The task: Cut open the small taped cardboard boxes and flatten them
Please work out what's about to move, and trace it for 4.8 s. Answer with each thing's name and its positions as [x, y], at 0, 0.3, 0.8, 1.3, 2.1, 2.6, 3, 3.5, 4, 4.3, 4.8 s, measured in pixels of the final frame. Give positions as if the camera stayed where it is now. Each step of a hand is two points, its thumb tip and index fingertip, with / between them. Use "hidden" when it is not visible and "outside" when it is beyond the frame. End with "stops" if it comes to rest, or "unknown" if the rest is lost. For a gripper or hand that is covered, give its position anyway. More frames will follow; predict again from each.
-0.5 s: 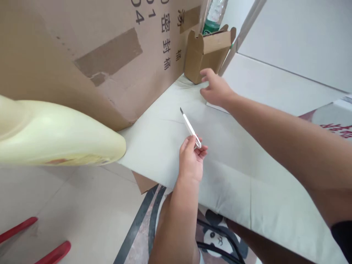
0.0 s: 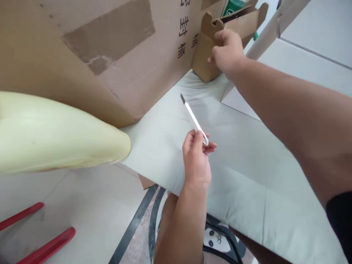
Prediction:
white utility knife: [195, 120] [172, 130] [279, 149] [327, 157] [329, 204] [316, 185] [301, 179] outside outside outside [333, 226]
small brown cardboard box: [246, 81] [260, 128] outside outside outside outside outside outside outside outside outside
left hand: [204, 128]/[202, 134] [193, 141]/[193, 149] [290, 155]/[277, 161] [323, 172]/[303, 162] outside/[289, 180] [340, 196]/[295, 163] [320, 191]/[299, 166] [334, 218]/[345, 216] [338, 241]/[324, 207] [340, 234]/[315, 201] [322, 208]/[289, 177]

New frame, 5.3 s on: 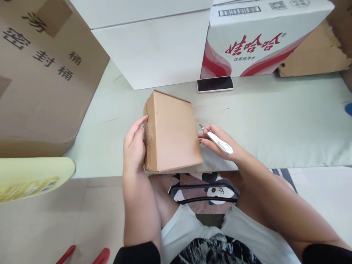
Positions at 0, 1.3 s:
white utility knife: [217, 141] [268, 139]
small brown cardboard box: [172, 133] [195, 134]
right hand: [200, 141]/[205, 136] [237, 123]/[237, 118]

